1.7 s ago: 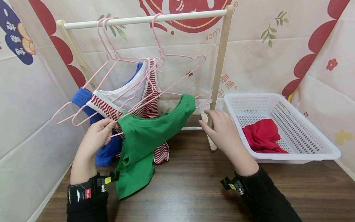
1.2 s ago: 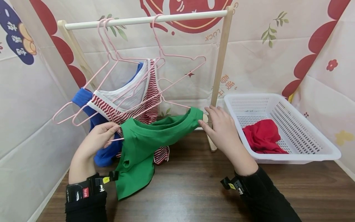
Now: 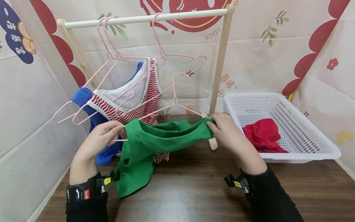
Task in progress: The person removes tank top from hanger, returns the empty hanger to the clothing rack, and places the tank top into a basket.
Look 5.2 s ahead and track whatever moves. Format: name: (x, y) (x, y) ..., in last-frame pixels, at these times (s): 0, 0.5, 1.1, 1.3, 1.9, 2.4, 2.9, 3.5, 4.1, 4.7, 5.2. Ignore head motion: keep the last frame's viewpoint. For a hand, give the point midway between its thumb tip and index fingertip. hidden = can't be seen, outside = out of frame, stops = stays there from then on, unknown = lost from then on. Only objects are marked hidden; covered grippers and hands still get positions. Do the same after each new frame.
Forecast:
green tank top: (153, 145) (154, 142) (154, 146) (155, 146) (158, 152) (158, 151) (158, 145) (161, 152) stops
pink wire hanger: (174, 118) (177, 112) (173, 115) (178, 116) (198, 126) (204, 123) (210, 119) (208, 120) (202, 121) (179, 111) (161, 109)
left hand: (128, 129) (132, 120) (142, 126) (144, 126) (160, 131) (156, 128) (146, 123) (147, 125) (136, 122) (103, 116) (82, 115)
right hand: (214, 123) (219, 117) (216, 115) (215, 115) (207, 120) (214, 116) (223, 110) (219, 112) (216, 115) stops

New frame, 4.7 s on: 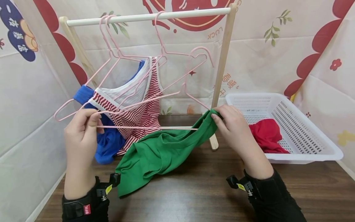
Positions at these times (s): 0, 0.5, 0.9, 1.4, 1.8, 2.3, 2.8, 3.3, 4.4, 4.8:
pink wire hanger: (180, 110) (163, 108) (154, 104) (133, 84) (118, 81) (92, 76) (80, 77) (80, 65) (131, 78) (134, 77)
left hand: (105, 114) (84, 113) (72, 113) (58, 112) (45, 112) (28, 117) (18, 121) (31, 115) (91, 105) (94, 105)
right hand: (217, 115) (217, 114) (221, 113) (222, 114) (217, 116) (213, 118) (211, 120) (207, 124) (203, 130) (202, 131)

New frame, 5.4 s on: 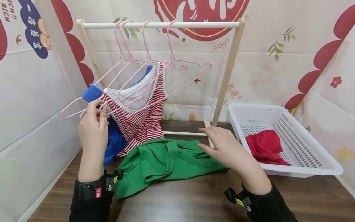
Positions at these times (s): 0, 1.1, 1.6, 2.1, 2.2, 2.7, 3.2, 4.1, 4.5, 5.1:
green tank top: (166, 161) (166, 161) (166, 161) (166, 161) (166, 161) (165, 162) (165, 161) (169, 161) (174, 158) (185, 150)
left hand: (110, 104) (125, 106) (137, 113) (149, 114) (151, 115) (152, 119) (152, 119) (156, 123) (158, 122) (166, 123)
right hand: (204, 138) (194, 146) (180, 158) (174, 163) (173, 164) (170, 163) (171, 159) (185, 146) (194, 141) (208, 131)

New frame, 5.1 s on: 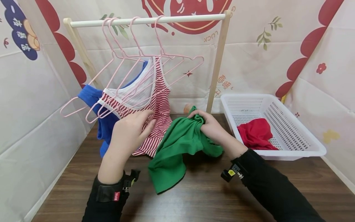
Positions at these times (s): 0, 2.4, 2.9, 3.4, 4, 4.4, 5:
green tank top: (180, 142) hidden (295, 106) (284, 117) (272, 129) (264, 132) (252, 130)
left hand: (159, 117) (182, 122) (180, 122) (180, 123) (182, 124) stops

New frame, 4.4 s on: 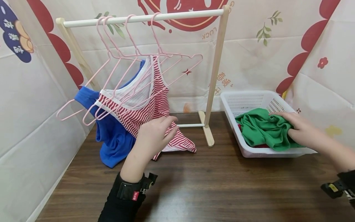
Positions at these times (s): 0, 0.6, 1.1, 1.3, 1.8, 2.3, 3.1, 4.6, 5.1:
green tank top: (266, 129) (254, 128) (252, 130) (252, 130) (251, 129) (258, 137) (264, 133) stops
left hand: (182, 124) (183, 124) (183, 125) (183, 126) (182, 129) (182, 137) (168, 126) (119, 111) (100, 107)
right hand: (285, 121) (256, 135) (256, 141) (254, 142) (254, 140) (247, 128) (202, 117) (203, 123) (202, 125)

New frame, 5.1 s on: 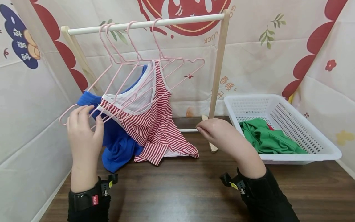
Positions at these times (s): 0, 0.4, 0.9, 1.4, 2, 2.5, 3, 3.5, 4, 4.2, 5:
red and white striped tank top: (147, 120) (147, 120) (147, 120) (147, 120) (147, 119) (146, 116) (143, 117) (143, 118) (142, 121) (144, 123) (152, 128)
pink wire hanger: (125, 84) (125, 85) (126, 85) (127, 85) (127, 83) (125, 78) (121, 78) (120, 83) (125, 89) (127, 92) (144, 110)
left hand: (101, 111) (102, 111) (104, 113) (104, 113) (103, 111) (101, 110) (93, 112) (88, 115) (87, 117) (90, 118) (107, 121)
right hand: (204, 130) (202, 130) (199, 130) (198, 131) (197, 132) (197, 132) (196, 133) (197, 132) (197, 132) (197, 131) (201, 125)

